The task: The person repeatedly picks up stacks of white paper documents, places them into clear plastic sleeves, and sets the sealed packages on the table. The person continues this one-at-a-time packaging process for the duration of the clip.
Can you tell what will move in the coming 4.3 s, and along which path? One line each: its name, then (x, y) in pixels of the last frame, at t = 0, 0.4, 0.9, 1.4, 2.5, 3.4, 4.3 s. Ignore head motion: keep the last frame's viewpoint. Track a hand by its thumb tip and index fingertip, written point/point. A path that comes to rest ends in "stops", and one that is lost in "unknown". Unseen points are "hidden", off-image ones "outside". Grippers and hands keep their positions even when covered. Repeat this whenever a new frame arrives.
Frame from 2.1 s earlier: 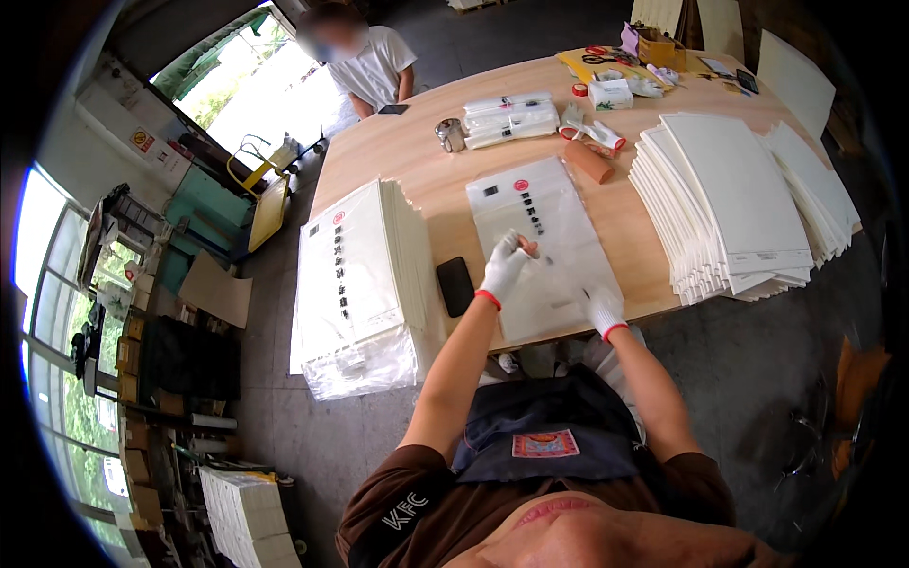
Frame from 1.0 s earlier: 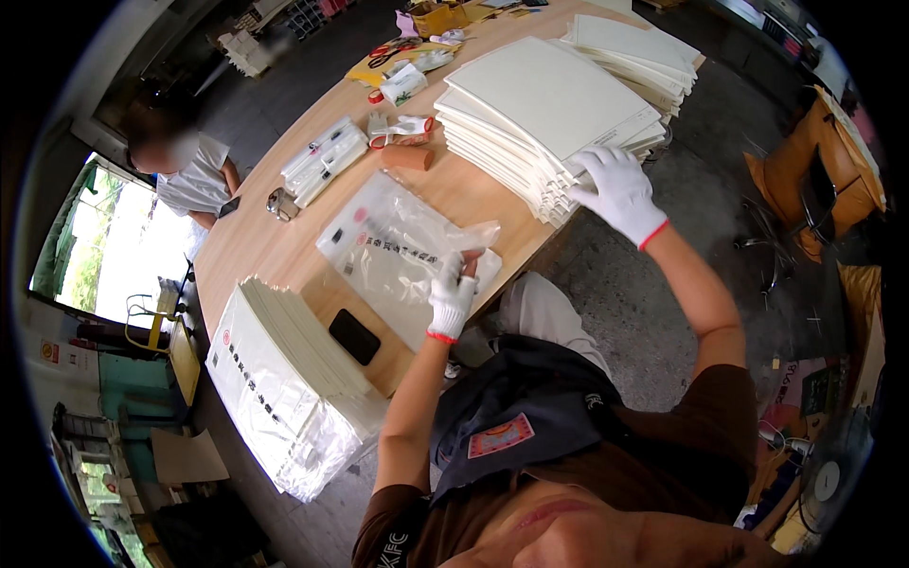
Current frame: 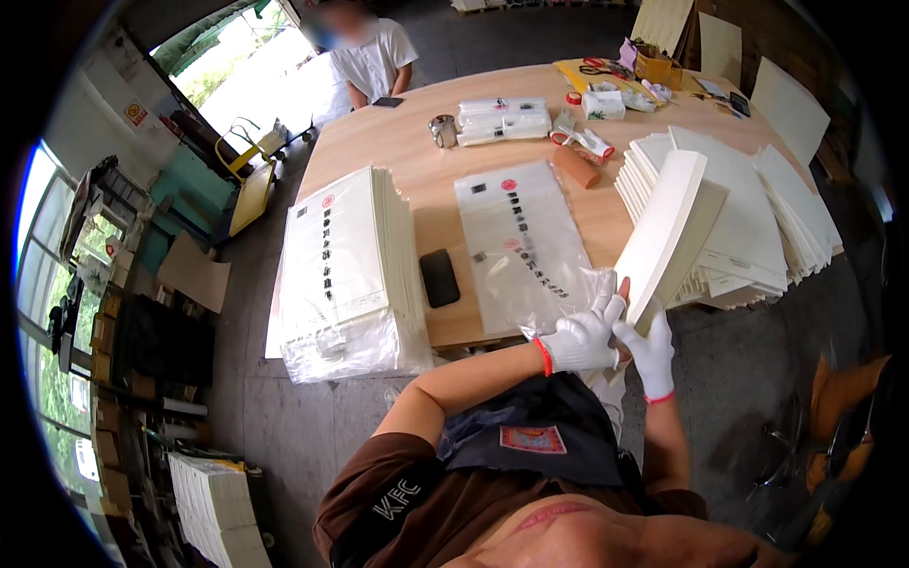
clear printed plastic sleeve: (547, 281) (526, 259) (499, 258) (533, 255) (523, 306) (341, 242) (337, 261)
bundle of white paper sheets: (668, 239) (576, 245) (574, 326) (546, 265) (524, 305) (340, 233) (337, 255)
left hand: (620, 351)/(618, 286) (484, 204)/(498, 193) (524, 382)/(534, 371) (598, 343)/(618, 334) (471, 389)/(464, 389) (283, 335)/(298, 327) (546, 305)/(542, 299)
right hand: (629, 320)/(641, 294) (638, 330)/(647, 323) (611, 339)/(603, 343) (554, 299)/(553, 282) (591, 389)/(598, 393) (426, 293)/(427, 308) (553, 370)/(552, 382)

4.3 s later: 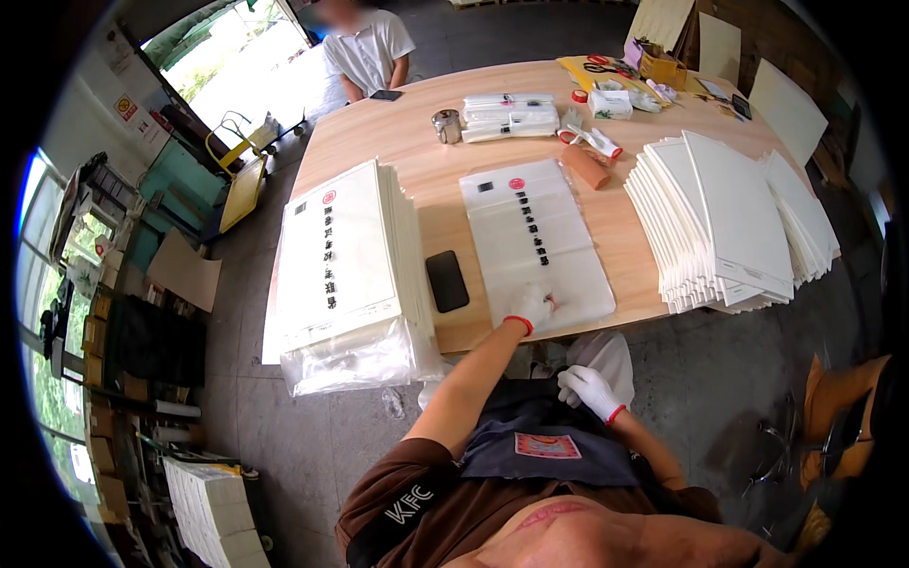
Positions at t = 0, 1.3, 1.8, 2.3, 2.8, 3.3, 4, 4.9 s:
clear printed plastic sleeve: (535, 241) (565, 272) (573, 257) (585, 249) (586, 283) (541, 266) (550, 273) (543, 317)
bundle of white paper sheets: (739, 210) (739, 210) (739, 210) (718, 249) (681, 263) (580, 301) (568, 291) (541, 317)
left hand: (553, 307)/(549, 301) (620, 322)/(643, 314) (584, 290)/(589, 285) (653, 257)/(660, 263) (635, 356)/(642, 301) (580, 325)/(603, 289) (578, 327)/(588, 318) (481, 395)/(476, 396)
right hand: (563, 374)/(562, 386) (558, 277)/(561, 257) (675, 289)/(687, 283) (671, 318)/(683, 305) (652, 314)/(657, 303) (627, 352)/(636, 348) (562, 354)/(565, 329) (603, 390)/(612, 396)

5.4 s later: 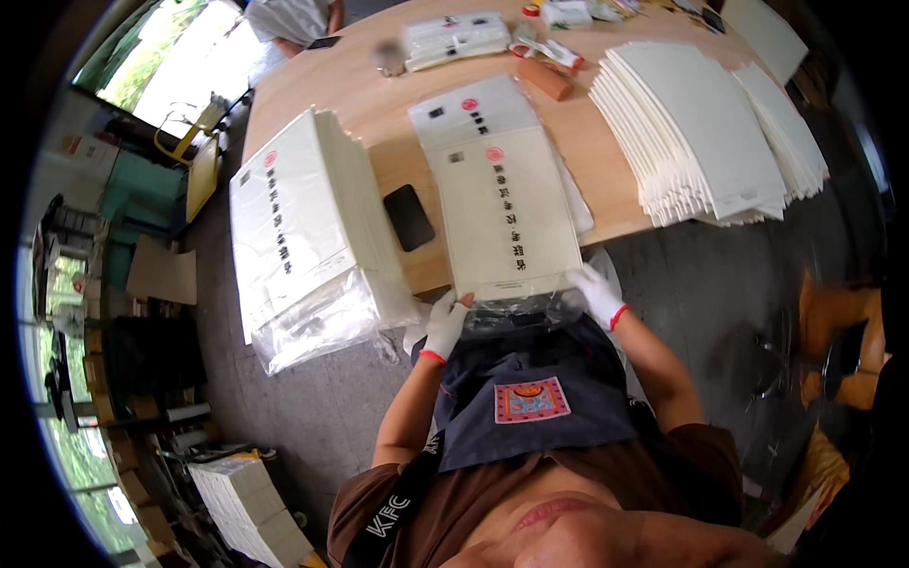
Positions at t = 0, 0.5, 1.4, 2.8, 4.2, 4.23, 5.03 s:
clear printed plastic sleeve: (507, 220) (277, 212) (288, 218) stops
bundle of white paper sheets: (507, 214) (273, 204) (287, 212) stops
clear printed plastic sleeve: (483, 128) (483, 128) (501, 164) (568, 226) (571, 164) (574, 166) (545, 199)
bundle of white paper sheets: (703, 125) (703, 125) (703, 125) (703, 125) (706, 123) (707, 129) (636, 187)
left hand: (463, 294)/(460, 301) (218, 330)/(226, 327) (523, 219)/(518, 218) (612, 306)/(626, 297) (660, 205)/(667, 198) (667, 198)/(674, 195) (588, 227)/(584, 180)
right hand: (571, 275)/(565, 269) (356, 251)/(383, 255) (531, 298)/(533, 308) (533, 205)/(545, 193) (721, 216)/(716, 186) (717, 219)/(715, 187) (643, 231)/(644, 227)

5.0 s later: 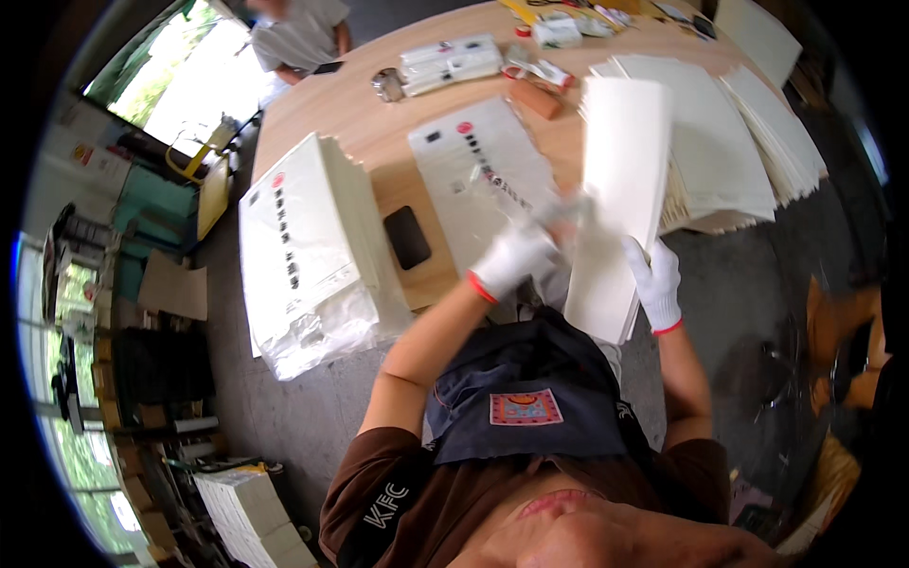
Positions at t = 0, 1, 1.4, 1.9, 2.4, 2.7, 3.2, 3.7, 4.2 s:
clear printed plastic sleeve: (518, 213) (512, 206) (503, 244) (516, 289) (505, 243) (493, 240) (484, 240) (482, 235) (489, 233)
bundle of white paper sheets: (622, 199) (530, 217) (509, 256) (515, 282) (502, 237) (490, 232) (481, 232) (478, 228) (486, 224)
left hand: (571, 240)/(568, 195) (590, 280)/(609, 267) (499, 335)/(501, 322) (475, 405)/(467, 404) (465, 335)/(462, 332) (436, 336)/(432, 332) (523, 314)/(538, 316) (512, 320)/(519, 314) (536, 357)/(535, 362)
right hand: (628, 241)/(630, 238) (536, 267)/(536, 243) (582, 282)/(595, 284) (588, 389)/(600, 395) (589, 282)/(589, 280) (554, 269)/(547, 267) (542, 272)/(534, 270) (530, 278)/(529, 275) (552, 266)/(549, 262)

